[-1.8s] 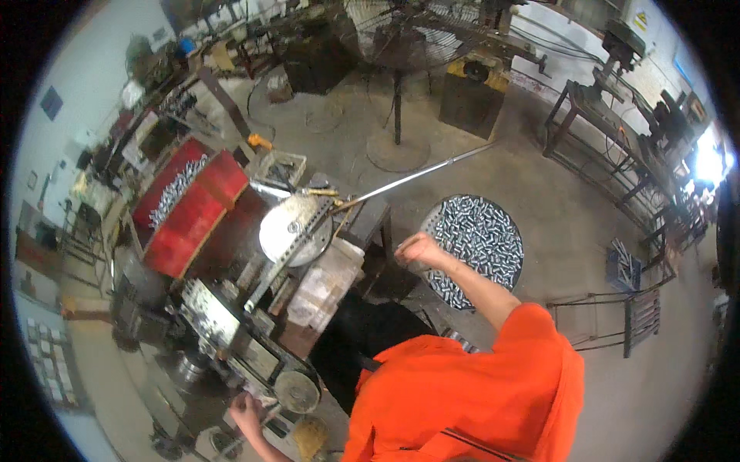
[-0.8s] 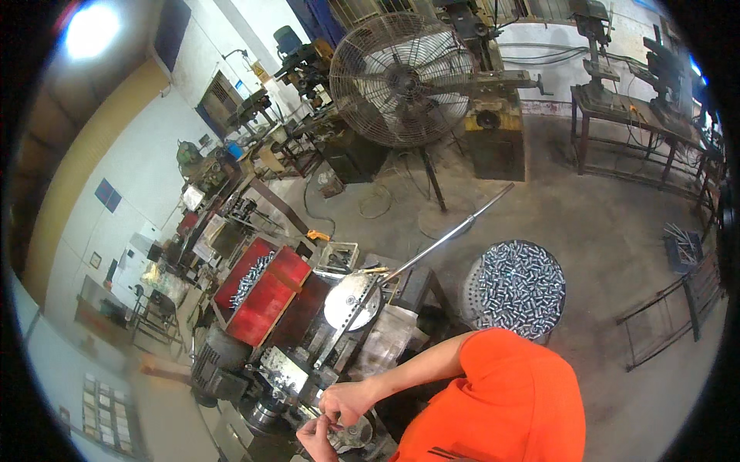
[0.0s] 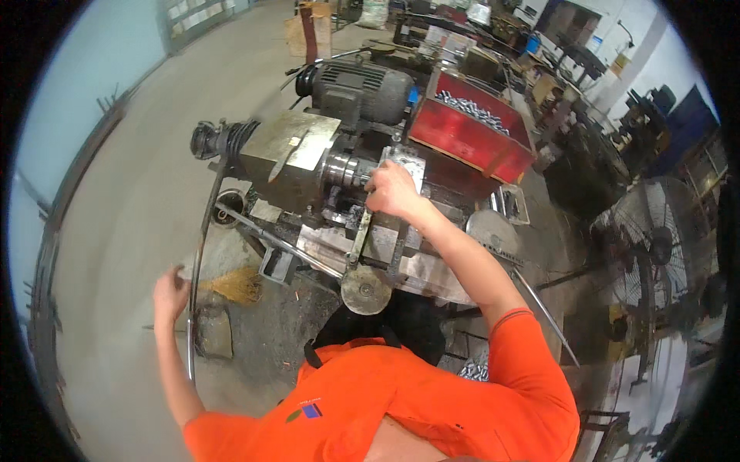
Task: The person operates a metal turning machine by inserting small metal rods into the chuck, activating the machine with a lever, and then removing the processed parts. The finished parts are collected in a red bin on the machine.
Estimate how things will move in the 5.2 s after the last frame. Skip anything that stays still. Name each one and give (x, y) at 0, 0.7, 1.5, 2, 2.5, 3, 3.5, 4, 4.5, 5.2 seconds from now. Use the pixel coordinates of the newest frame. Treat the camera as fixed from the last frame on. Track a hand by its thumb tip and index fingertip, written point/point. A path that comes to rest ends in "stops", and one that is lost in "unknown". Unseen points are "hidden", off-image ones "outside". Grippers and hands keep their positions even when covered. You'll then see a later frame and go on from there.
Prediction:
long curved steel clamping lever: (197, 263) (162, 255) (190, 233) (190, 233) (190, 233) (190, 233) (190, 233) (190, 233) (190, 233) (198, 255)
steel feed lever on large disc: (546, 313) (546, 313) (546, 313) (534, 332) (484, 349) (510, 340) (550, 313) stops
sliding metal tool block: (404, 169) (404, 169) (404, 169) (394, 183) (397, 179) (391, 179) (400, 180) stops
left hand: (189, 277)/(184, 261) (157, 285)/(154, 283) (256, 266)/(255, 262) (240, 222)/(239, 228) (246, 219)/(246, 220) (242, 221)/(243, 230) (255, 251)/(246, 252) (277, 269)/(265, 268) (241, 270)/(238, 269) (205, 277)/(192, 280)
right hand: (377, 200)/(374, 192) (369, 188)/(366, 185) (499, 278)/(500, 262) (534, 341)/(538, 341) (471, 367)/(474, 364) (506, 357)/(512, 350) (502, 325)/(521, 311) (467, 340)/(470, 331) (415, 209)/(410, 190) (382, 174)/(385, 167)

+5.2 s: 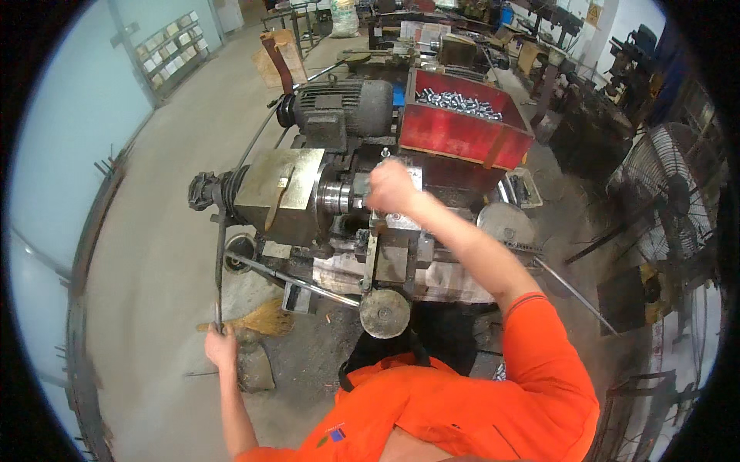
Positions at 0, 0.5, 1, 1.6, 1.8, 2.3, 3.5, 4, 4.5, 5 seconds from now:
long curved steel clamping lever: (219, 306) (222, 305) (222, 305) (222, 305) (222, 305) (222, 305) (222, 305) (222, 305) (222, 305) (219, 327)
small metal rod: hidden hidden hidden hidden hidden (523, 348) (440, 294) (425, 278) (373, 226) (362, 198)
left hand: (231, 323)/(219, 328) (301, 270)/(296, 262) (311, 259)/(303, 259) (307, 258)/(300, 257) (305, 259)/(299, 257) (307, 256)/(299, 254) (448, 297)/(440, 308) (426, 279)/(423, 291) (323, 249)/(329, 260) (227, 344)/(220, 349)
right hand: (380, 193)/(383, 185) (522, 218)/(519, 208) (522, 365)/(525, 362) (513, 350)/(519, 348) (510, 355)/(516, 351) (512, 360)/(517, 354) (463, 335)/(452, 308) (436, 312)/(422, 297) (386, 252)/(374, 239) (365, 211)/(360, 205)

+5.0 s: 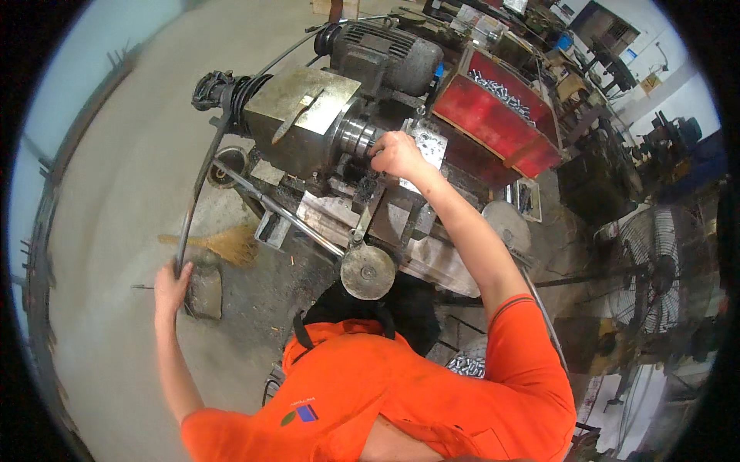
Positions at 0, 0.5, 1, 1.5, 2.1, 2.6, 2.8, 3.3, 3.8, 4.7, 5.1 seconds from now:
long curved steel clamping lever: (184, 240) (183, 239) (156, 190) (169, 199) (169, 199) (169, 199) (169, 199) (169, 199) (169, 199) (171, 205) (154, 219)
steel feed lever on large disc: (546, 319) (546, 319) (546, 319) (548, 323) (517, 343) (475, 345) (471, 342) (532, 333) (541, 318) stops
sliding metal tool block: (425, 150) (425, 150) (425, 150) (425, 150) (411, 158) (416, 157) (412, 155) (419, 158) stops
left hand: (187, 262)/(178, 265) (181, 260)/(175, 262) (144, 216)/(142, 212) (255, 233)/(254, 226) (244, 176)/(244, 185) (245, 177)/(244, 181) (242, 175)/(238, 183) (242, 183)/(243, 193) (274, 228)/(262, 233) (186, 203)/(180, 192) (156, 229)/(148, 228)
right hand: (378, 161)/(374, 154) (381, 162)/(375, 155) (399, 160)/(394, 144) (524, 277)/(528, 260) (512, 349)/(521, 346) (465, 361)/(467, 355) (462, 362)/(466, 358) (529, 339)/(539, 336) (539, 324)/(550, 319) (425, 173)/(417, 150) (380, 166)/(379, 159)

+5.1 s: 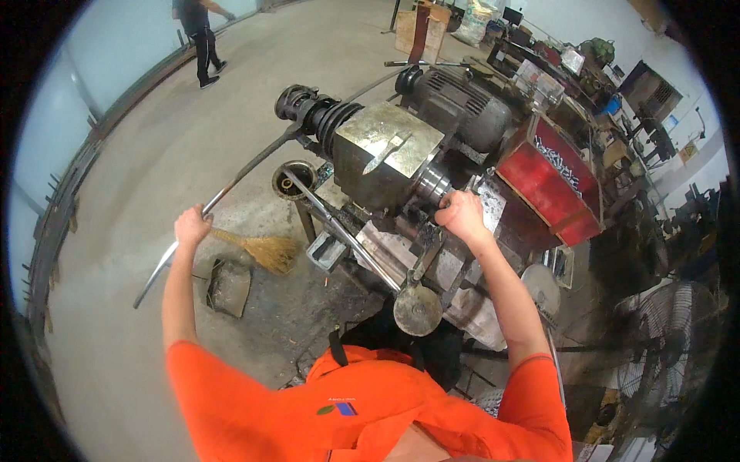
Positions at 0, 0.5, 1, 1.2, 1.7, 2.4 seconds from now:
long curved steel clamping lever: (208, 208) (207, 197) (231, 223) (245, 239) (259, 225) (279, 208)
left hand: (210, 218)/(201, 215) (201, 207)/(198, 207) (231, 239)/(223, 240) (251, 254)/(238, 252) (261, 248)/(247, 238) (379, 240)/(375, 237)
right hand: (446, 215)/(445, 208) (444, 210)/(445, 204) (441, 208)/(442, 203) (446, 210)/(450, 206) (560, 196)/(567, 175) (497, 410)/(499, 408)

